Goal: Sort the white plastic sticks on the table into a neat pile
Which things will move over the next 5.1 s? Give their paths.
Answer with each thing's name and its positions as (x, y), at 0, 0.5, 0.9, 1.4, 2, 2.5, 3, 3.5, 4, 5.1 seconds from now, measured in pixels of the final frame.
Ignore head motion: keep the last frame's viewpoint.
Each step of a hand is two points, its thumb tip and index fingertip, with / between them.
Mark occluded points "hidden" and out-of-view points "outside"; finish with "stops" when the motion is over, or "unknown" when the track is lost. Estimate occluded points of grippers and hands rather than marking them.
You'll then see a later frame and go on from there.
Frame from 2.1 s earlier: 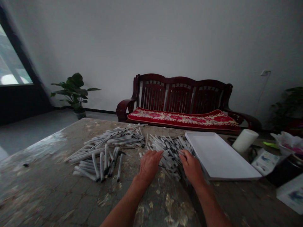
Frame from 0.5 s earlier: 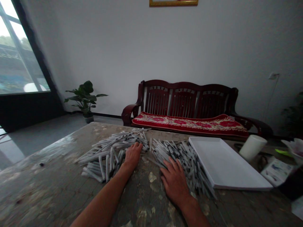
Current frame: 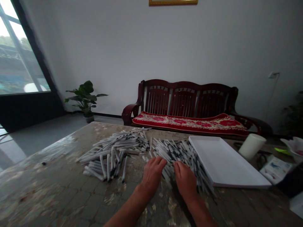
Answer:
white plastic stick: (168, 161) (166, 161) (165, 160) (165, 160) (166, 159) (165, 160) (166, 160) (162, 158) (153, 154) (165, 161)
left hand: (164, 167)/(167, 166) (162, 156)/(164, 160) (161, 155)/(162, 159) (162, 156)/(163, 159) (162, 155)/(162, 159) (162, 155)/(162, 159) (162, 155)/(162, 159) (161, 155)/(161, 158) (152, 151)/(152, 155) (165, 157)/(168, 158)
right hand: (175, 163)/(173, 166) (175, 161)/(174, 170) (173, 162)/(172, 163) (175, 160)/(172, 162) (174, 161)/(173, 159) (173, 160)/(172, 161) (175, 159)/(172, 163) (179, 159)/(178, 155) (184, 158)/(182, 159) (172, 161)/(169, 169)

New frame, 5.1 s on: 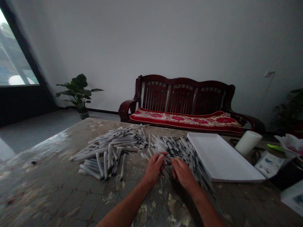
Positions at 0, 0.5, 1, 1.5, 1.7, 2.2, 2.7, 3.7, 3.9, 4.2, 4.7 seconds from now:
white plastic stick: (165, 158) (157, 152) (145, 147) (135, 146) hidden hidden hidden hidden hidden hidden hidden
left hand: (165, 154)/(167, 154) (159, 150)/(159, 155) (146, 149)/(149, 148) (133, 152)/(136, 145) (134, 152)/(138, 146) (162, 160)/(166, 156) (166, 162)/(166, 161) (165, 162)/(167, 159) stops
right hand: (172, 158)/(169, 166) (174, 160)/(171, 156) (153, 178)/(150, 169) (159, 173)/(155, 166) (161, 172)/(157, 167) (176, 157)/(173, 164) (172, 159)/(172, 167) (172, 159)/(170, 165) (172, 160)/(170, 158) (173, 159)/(170, 159) (173, 157)/(170, 161)

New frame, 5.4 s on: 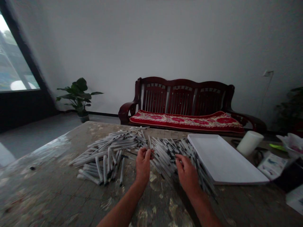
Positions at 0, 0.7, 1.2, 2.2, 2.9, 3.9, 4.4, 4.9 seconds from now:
white plastic stick: (150, 149) (162, 161) (153, 155) (164, 160) (151, 155) hidden hidden hidden
white plastic stick: hidden hidden hidden hidden hidden hidden (140, 152) (151, 155)
left hand: (150, 149)/(149, 150) (161, 154)/(160, 156) (155, 152)/(154, 156) (163, 160)/(165, 158) (153, 151)/(155, 156) (127, 166)/(129, 161) (144, 156)/(143, 152) (154, 153)/(153, 153)
right hand: (178, 160)/(175, 156) (168, 165)/(167, 174) (171, 164)/(169, 159) (172, 161)/(170, 159) (186, 159)/(184, 159) (156, 179)/(153, 171) (157, 176)/(154, 171) (170, 164)/(169, 172)

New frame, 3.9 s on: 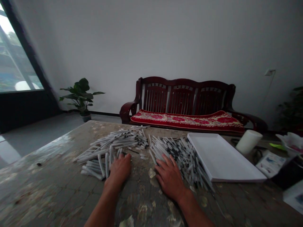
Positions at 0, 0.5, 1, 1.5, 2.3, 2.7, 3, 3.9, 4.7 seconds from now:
white plastic stick: hidden (140, 150) (151, 152) (151, 154) (153, 153) (153, 153) (152, 153) (149, 152) (147, 148)
left hand: (128, 163)/(130, 158) (144, 154)/(144, 149) (154, 151)/(154, 151) (156, 150)/(154, 154) (157, 150)/(156, 152) (158, 150)/(156, 153) (157, 150)/(155, 154) (154, 148)/(151, 153) (153, 145)/(151, 147)
right hand: (156, 176)/(154, 168) (157, 173)/(155, 168) (170, 162)/(169, 169) (170, 161)/(168, 161) (174, 157)/(172, 157) (173, 157)/(171, 159) (171, 157)/(170, 158) (178, 155)/(175, 152) (193, 155)/(192, 156)

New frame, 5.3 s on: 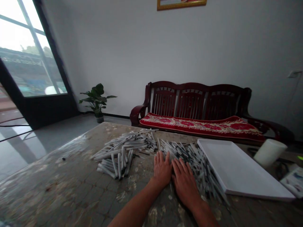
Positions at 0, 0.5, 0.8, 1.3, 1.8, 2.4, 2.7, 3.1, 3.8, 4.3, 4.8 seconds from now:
bunch of white plastic sticks: (116, 165) (115, 160) (120, 159) (145, 152) (146, 152) (146, 155) stops
white plastic stick: hidden hidden hidden hidden hidden (158, 149) (157, 153) (173, 161) (173, 159) stops
left hand: (170, 163)/(168, 152) (135, 161)/(129, 150) (137, 163)/(131, 154) (159, 159)/(155, 149) (160, 156)/(162, 152) (159, 157)/(159, 156) (163, 149)/(162, 153) (174, 158)/(172, 158) (173, 153)/(172, 158) (173, 154)/(173, 160) (171, 152)/(169, 159)
right hand: (175, 175)/(171, 161) (172, 176)/(169, 164) (172, 176)/(169, 166) (173, 175)/(169, 165) (174, 171)/(170, 164) (174, 171)/(167, 166) (175, 167)/(171, 162) (183, 162)/(180, 168) (180, 162)/(179, 163) (183, 159)/(180, 163) (181, 161)/(178, 160)

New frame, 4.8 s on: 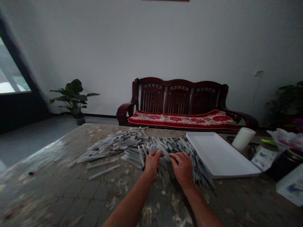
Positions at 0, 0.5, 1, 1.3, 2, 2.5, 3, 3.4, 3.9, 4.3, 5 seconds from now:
white plastic stick: (164, 154) (164, 154) (165, 154) (165, 153) (164, 154) (164, 154) (158, 148) (169, 150) (168, 158) (162, 150) hidden
left hand: (162, 148)/(160, 155) (163, 149)/(161, 155) (163, 150)/(161, 155) (163, 149)/(161, 155) (162, 148)/(160, 155) (162, 149)/(161, 156) (159, 151)/(161, 154) (166, 155)/(167, 153) (166, 149)/(167, 153) (163, 147)/(163, 152) (148, 155)/(145, 153)
right hand: (172, 156)/(169, 155) (172, 155)/(170, 154) (173, 154)/(171, 154) (173, 154)/(171, 152) (173, 155)/(171, 154) (173, 155)/(172, 156) (187, 153)/(187, 151) (182, 152)/(180, 152) (173, 157)/(170, 166) (175, 157)/(172, 152) (165, 165)/(161, 157)

